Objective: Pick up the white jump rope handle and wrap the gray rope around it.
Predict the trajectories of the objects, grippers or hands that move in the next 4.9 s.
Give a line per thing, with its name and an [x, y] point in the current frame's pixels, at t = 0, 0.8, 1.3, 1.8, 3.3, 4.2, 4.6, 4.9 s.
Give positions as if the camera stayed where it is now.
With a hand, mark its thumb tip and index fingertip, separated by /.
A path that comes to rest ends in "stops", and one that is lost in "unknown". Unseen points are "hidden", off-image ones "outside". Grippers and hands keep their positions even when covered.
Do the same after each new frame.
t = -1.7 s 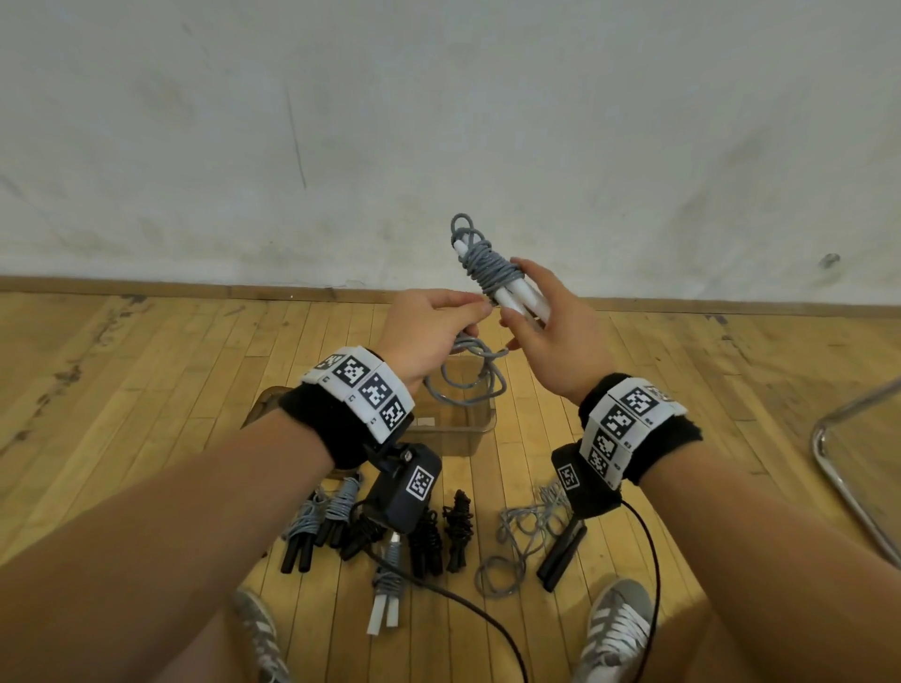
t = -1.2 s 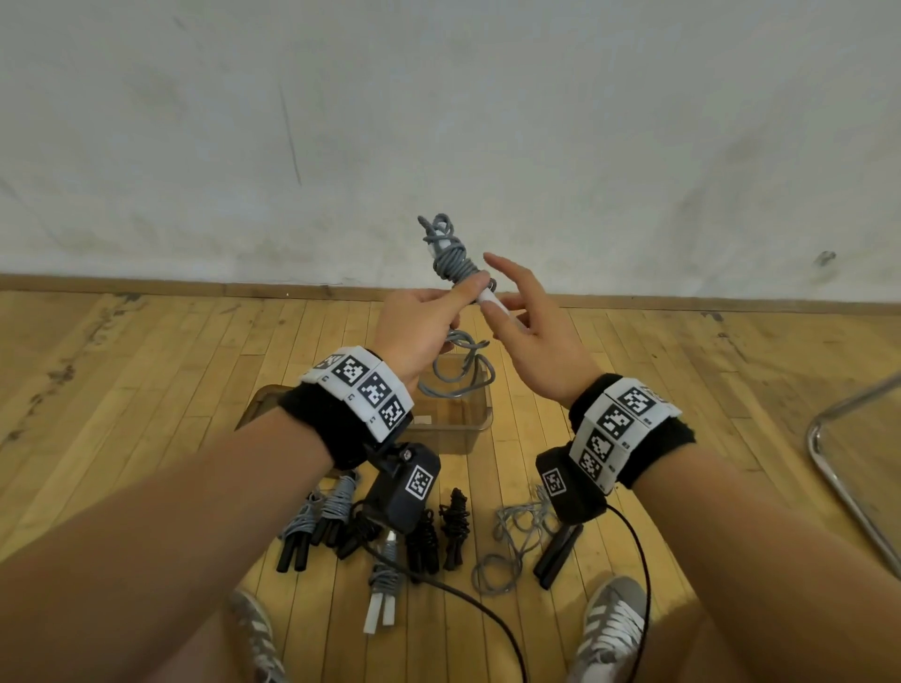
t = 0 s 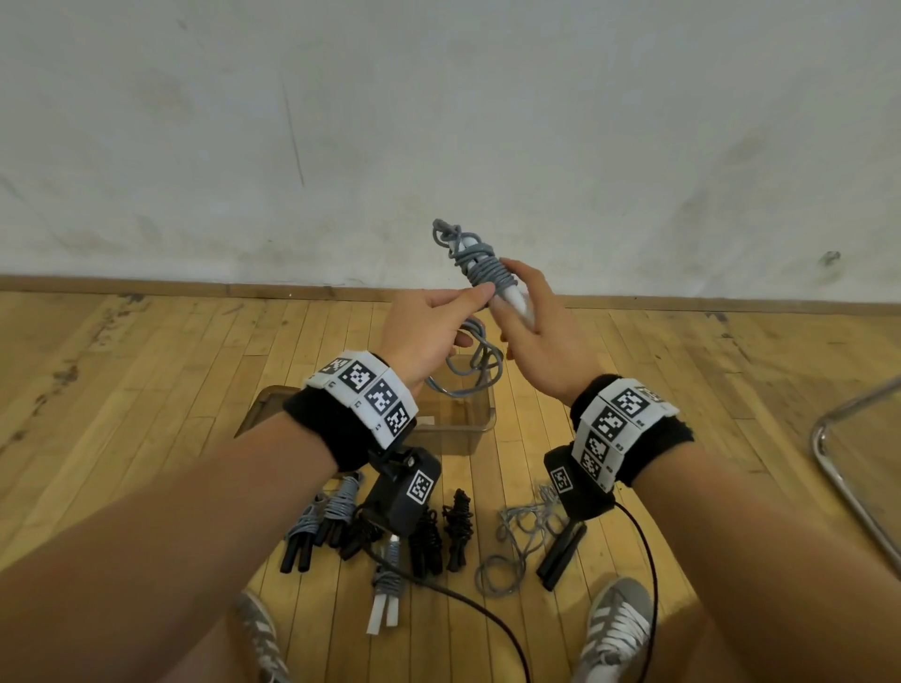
gray jump rope with white handles: [489, 273] [490, 272] [507, 275] [482, 270] [477, 271] [504, 267] [483, 271] [469, 270]
left hand: [487, 280]/[490, 297] [498, 320]/[501, 309] [487, 369]/[500, 300] [492, 283]/[497, 295] [468, 287]/[478, 300] [479, 295]/[483, 300] [477, 283]/[483, 300] [482, 267]/[480, 299]
right hand: [498, 298]/[501, 261] [492, 309]/[504, 267] [511, 318]/[529, 269] [493, 300]/[503, 259] [494, 302]/[495, 255] [517, 307]/[519, 261] [521, 287]/[501, 260] [483, 300]/[512, 249]

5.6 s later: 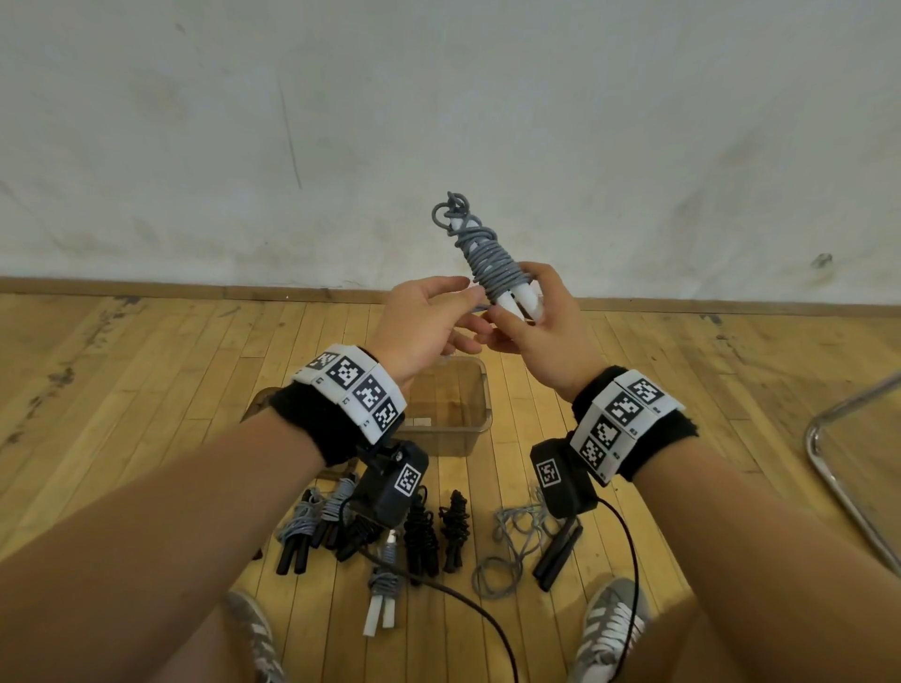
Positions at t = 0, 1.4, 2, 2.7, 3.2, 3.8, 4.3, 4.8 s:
gray jump rope with white handles: [494, 266] [475, 273] [471, 277] [466, 279] [473, 284] [497, 285] [488, 286] [487, 291]
left hand: [479, 283]/[476, 279] [482, 269]/[484, 293] [471, 278]/[467, 295] [475, 288]/[466, 302] [481, 291]/[469, 302] [484, 304]/[479, 295] [485, 291]/[492, 276] [476, 298]/[479, 288]
right hand: [491, 310]/[508, 274] [483, 307]/[488, 286] [485, 312]/[499, 277] [481, 312]/[486, 284] [471, 327]/[500, 299] [483, 327]/[500, 281] [479, 305]/[491, 274] [495, 304]/[492, 284]

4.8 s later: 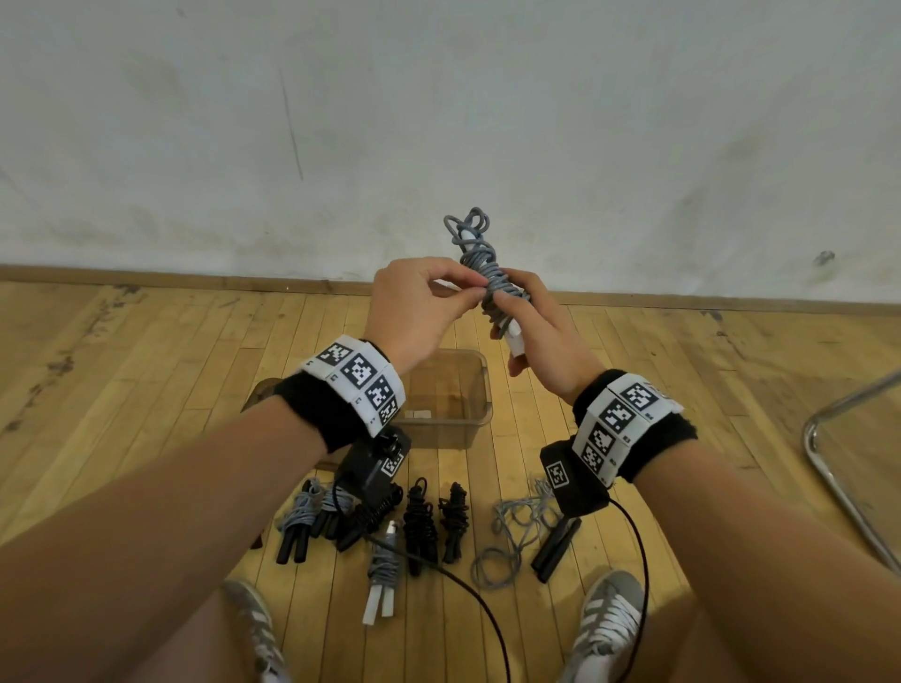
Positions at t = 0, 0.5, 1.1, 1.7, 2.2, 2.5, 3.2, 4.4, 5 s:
gray jump rope with white handles: [491, 282] [481, 290] [485, 297] [477, 307] [482, 311] [486, 318] [478, 316] [495, 309] [493, 299]
left hand: [480, 289]/[483, 279] [473, 308]/[468, 303] [484, 321]/[478, 306] [482, 320]/[472, 312] [478, 305]/[472, 309] [481, 310]/[473, 316] [465, 310]/[461, 306] [484, 326]/[470, 320] [484, 306]/[473, 281]
right hand: [499, 295]/[496, 275] [481, 303]/[485, 279] [485, 300]/[486, 293] [485, 301]/[477, 303] [492, 300]/[484, 308] [494, 308]/[490, 327] [483, 303]/[480, 333] [506, 307]/[503, 299] [488, 321]/[504, 286]

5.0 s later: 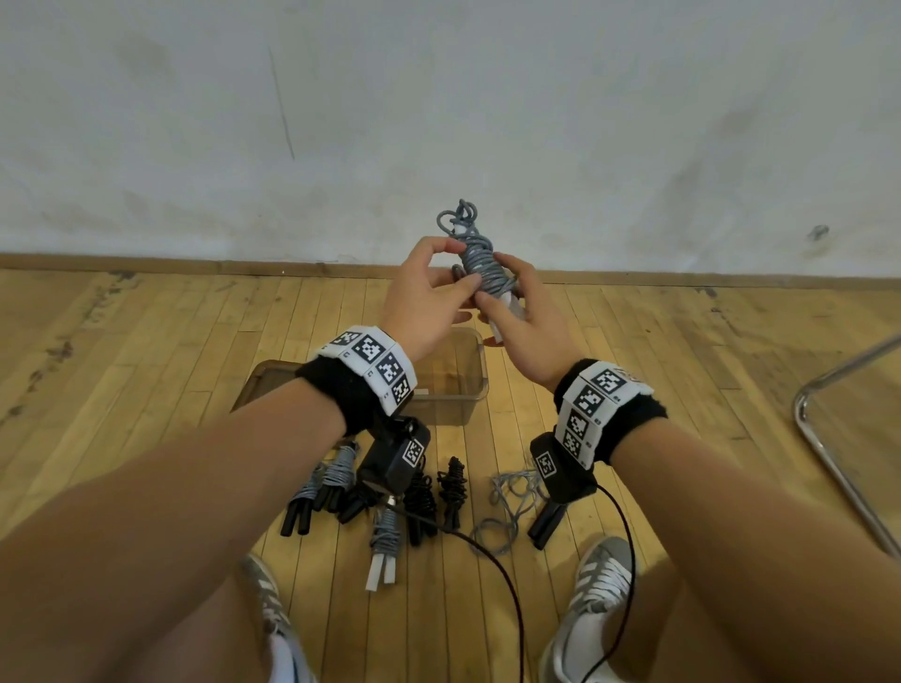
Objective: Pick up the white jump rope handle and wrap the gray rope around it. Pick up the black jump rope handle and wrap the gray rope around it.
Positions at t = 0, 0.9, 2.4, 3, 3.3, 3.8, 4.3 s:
gray jump rope with white handles: [486, 270] [489, 441] [478, 464] stops
gray jump rope with black handles: [541, 517] [541, 517] [546, 492] [532, 432] [516, 348] [476, 280] [442, 279]
left hand: [475, 274]/[465, 251] [484, 438]/[485, 423] [536, 479]/[539, 478] [507, 402]/[510, 399] [489, 312]/[491, 295] [461, 228]/[463, 209] [439, 241]/[437, 235]
right hand: [479, 290]/[496, 256] [481, 446]/[490, 436] [537, 493]/[549, 513] [520, 422]/[527, 424] [500, 342]/[494, 338] [445, 298]/[470, 248] [428, 308]/[441, 273]

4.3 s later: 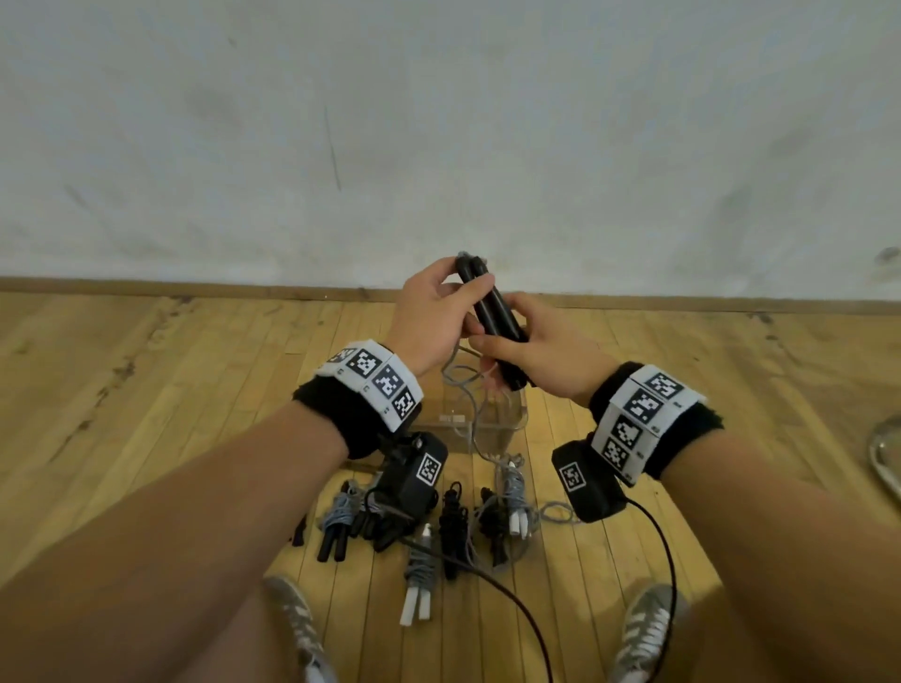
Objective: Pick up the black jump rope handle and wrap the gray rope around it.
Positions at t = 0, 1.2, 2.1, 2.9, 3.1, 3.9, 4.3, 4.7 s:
gray jump rope with black handles: [491, 315] [509, 342] [514, 297] [531, 297] [520, 332] [511, 313] [562, 270] [547, 303]
left hand: [486, 275]/[483, 268] [501, 310]/[507, 317] [488, 245]/[489, 302] [513, 322]/[516, 307] [510, 327]/[503, 337] [497, 267]/[479, 288] [512, 287]/[532, 286] [532, 334]/[524, 332]
right hand: [474, 341]/[486, 306] [505, 351]/[513, 360] [498, 316]/[498, 259] [524, 310]/[517, 288] [514, 334]/[504, 327] [504, 334]/[509, 350] [549, 281]/[550, 272] [540, 313]/[540, 306]

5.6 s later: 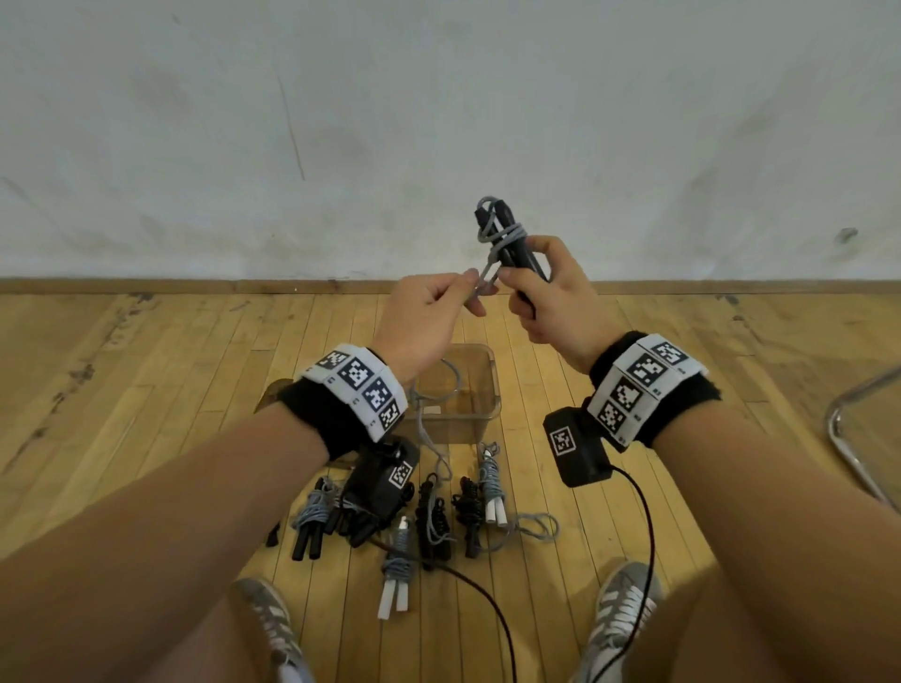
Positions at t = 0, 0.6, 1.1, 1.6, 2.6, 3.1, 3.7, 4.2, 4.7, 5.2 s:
gray jump rope with black handles: [514, 252] [512, 295] [475, 325] [493, 268] [476, 293] [494, 268] [470, 279] [480, 286] [491, 278] [458, 287]
left hand: [472, 269]/[482, 315] [486, 319]/[486, 346] [471, 271]/[454, 285] [456, 291]/[479, 275] [457, 259]/[467, 302] [460, 289]/[464, 296] [470, 260]/[469, 294] [455, 258]/[466, 287] [455, 279]/[464, 284] [452, 251]/[451, 286]
right hand: [503, 272]/[510, 253] [520, 309]/[535, 297] [479, 348]/[477, 344] [487, 295]/[492, 256] [471, 309]/[479, 270] [493, 296]/[500, 247] [491, 295]/[478, 254] [473, 316]/[478, 265] [493, 305]/[496, 259] [464, 308]/[461, 254]

